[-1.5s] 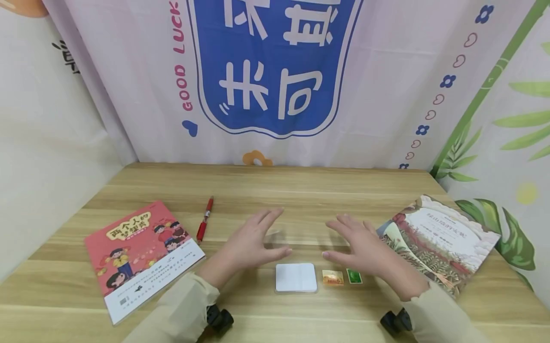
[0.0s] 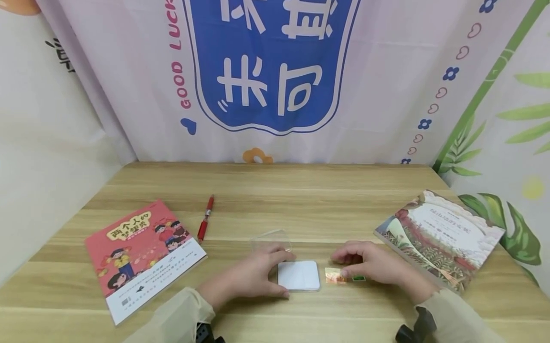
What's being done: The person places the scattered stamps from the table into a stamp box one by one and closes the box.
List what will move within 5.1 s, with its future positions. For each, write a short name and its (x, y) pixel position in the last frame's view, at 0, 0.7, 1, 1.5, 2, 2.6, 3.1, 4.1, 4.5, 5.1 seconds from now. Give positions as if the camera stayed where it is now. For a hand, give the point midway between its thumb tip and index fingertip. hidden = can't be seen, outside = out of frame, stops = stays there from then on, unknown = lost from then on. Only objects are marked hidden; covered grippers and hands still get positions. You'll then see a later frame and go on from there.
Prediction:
orange stamp: (335, 275) (333, 274) (333, 274) (333, 275) (334, 266) (329, 260) (315, 266) (293, 275) stops
right hand: (327, 265) (326, 272) (326, 270) (326, 271) (326, 260) (322, 254) (309, 258) (288, 266) stops

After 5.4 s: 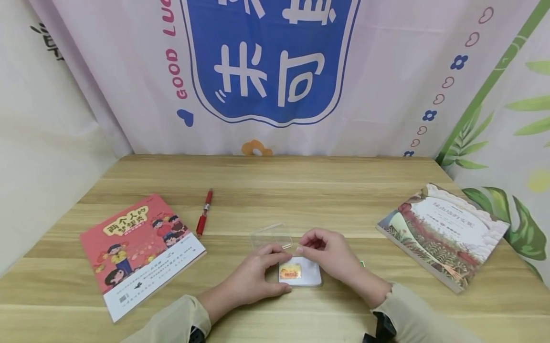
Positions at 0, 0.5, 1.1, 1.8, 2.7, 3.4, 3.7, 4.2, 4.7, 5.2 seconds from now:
green stamp: (359, 269) (359, 269) (359, 269) (359, 269) (359, 269) (359, 269) (359, 265) (355, 262) (348, 261) (339, 261)
right hand: (291, 247) (312, 237) (334, 242) (346, 253) (348, 264) (349, 265) (348, 261) (344, 257) (337, 256) (329, 256)

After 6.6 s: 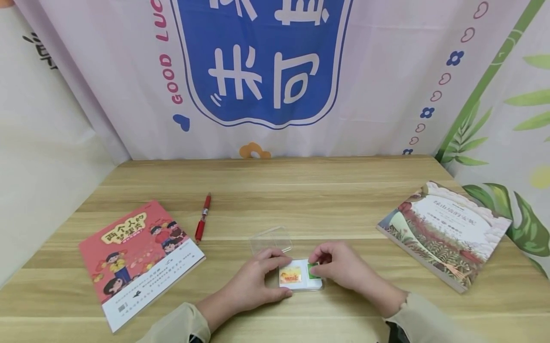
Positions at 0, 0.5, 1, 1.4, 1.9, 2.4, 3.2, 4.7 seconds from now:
clear plastic box lid: (272, 242) (272, 242) (272, 242) (272, 242) (271, 243) (271, 244) (284, 242) (299, 272)
right hand: (302, 267) (300, 268) (300, 243) (279, 227) (271, 235) (271, 241) (283, 237) (303, 271)

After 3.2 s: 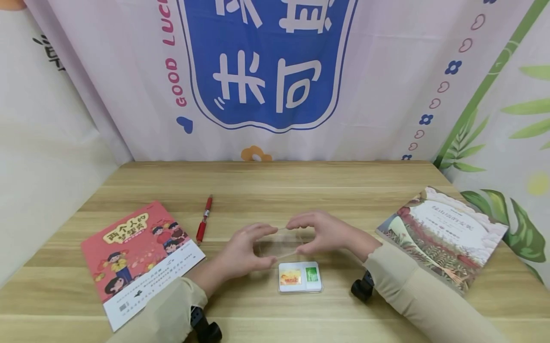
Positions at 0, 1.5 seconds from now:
clear plastic box lid: (284, 244) (299, 274)
left hand: (270, 244) (288, 275)
right hand: (284, 239) (303, 273)

